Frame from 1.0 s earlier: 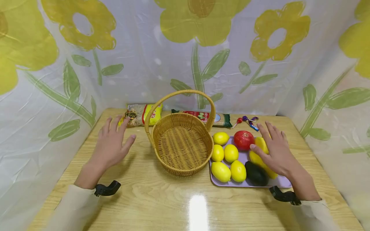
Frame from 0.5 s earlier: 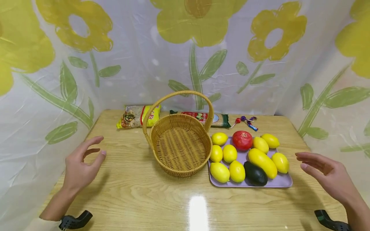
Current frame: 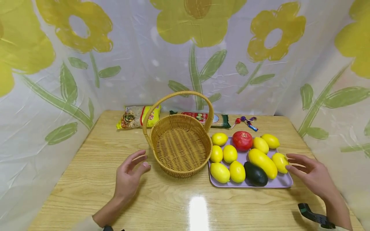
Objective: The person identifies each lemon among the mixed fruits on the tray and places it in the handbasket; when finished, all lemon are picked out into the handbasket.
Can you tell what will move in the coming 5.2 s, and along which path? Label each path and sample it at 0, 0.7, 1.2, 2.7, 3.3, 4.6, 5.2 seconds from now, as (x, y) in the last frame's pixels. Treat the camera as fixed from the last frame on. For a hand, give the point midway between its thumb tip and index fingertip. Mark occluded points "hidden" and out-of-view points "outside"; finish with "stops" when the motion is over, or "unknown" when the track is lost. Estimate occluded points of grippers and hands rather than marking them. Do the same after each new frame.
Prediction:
yellow lemon: (280, 162) (282, 159) (247, 143) (184, 135) stops
yellow lemon: (271, 141) (271, 141) (271, 141) (271, 141) (271, 141) (230, 139) (181, 147)
left hand: (143, 157) (162, 158) stops
right hand: (280, 160) (278, 156) (245, 142) (265, 127) (268, 137) (225, 136) (192, 155)

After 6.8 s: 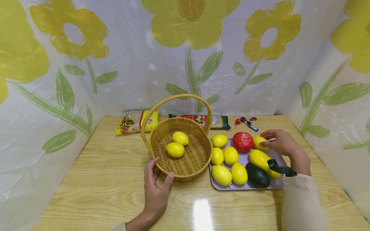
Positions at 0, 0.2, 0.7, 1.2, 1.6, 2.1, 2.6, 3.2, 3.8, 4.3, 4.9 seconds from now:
yellow lemon: (261, 143) (261, 143) (259, 130) (207, 152) (157, 141) stops
yellow lemon: (220, 141) (220, 141) (220, 141) (220, 141) (220, 141) (220, 141) (219, 144) (203, 150) (162, 154) stops
right hand: (253, 139) (253, 140) (253, 129) (202, 149) (199, 147) (214, 137) (212, 141) (196, 147) (198, 149) (242, 156) (226, 155)

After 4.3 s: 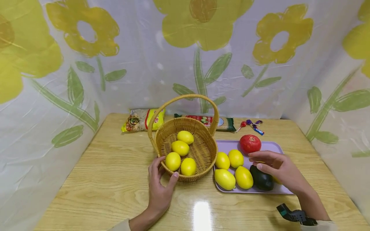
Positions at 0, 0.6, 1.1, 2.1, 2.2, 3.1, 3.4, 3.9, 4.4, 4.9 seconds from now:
yellow lemon: (236, 158) (235, 158) (238, 146) (185, 169) (177, 161) stops
yellow lemon: (244, 178) (244, 178) (244, 178) (244, 178) (244, 178) (244, 178) (244, 176) (246, 172) (202, 162) (185, 168)
right hand: (247, 159) (231, 157) (231, 145) (183, 162) (187, 162) (250, 179) (236, 177) (239, 168) (197, 158) (189, 155)

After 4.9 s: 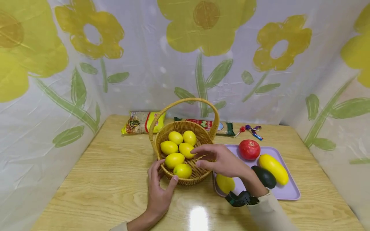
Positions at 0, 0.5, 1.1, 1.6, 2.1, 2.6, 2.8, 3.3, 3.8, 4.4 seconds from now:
yellow lemon: (224, 164) (224, 164) (224, 164) (219, 145) (202, 145) stops
yellow lemon: (225, 183) (225, 183) (225, 183) (225, 183) (225, 183) (225, 183) (225, 183) (225, 180) (217, 161) (205, 159)
left hand: (167, 166) (167, 166) (168, 166) (168, 166) (168, 166) (168, 166) (168, 166) (167, 166) (168, 166) (158, 160)
right hand: (190, 158) (225, 145) (217, 162) (214, 145) (216, 145) (243, 170) (238, 175) (220, 179) (214, 160) (218, 148)

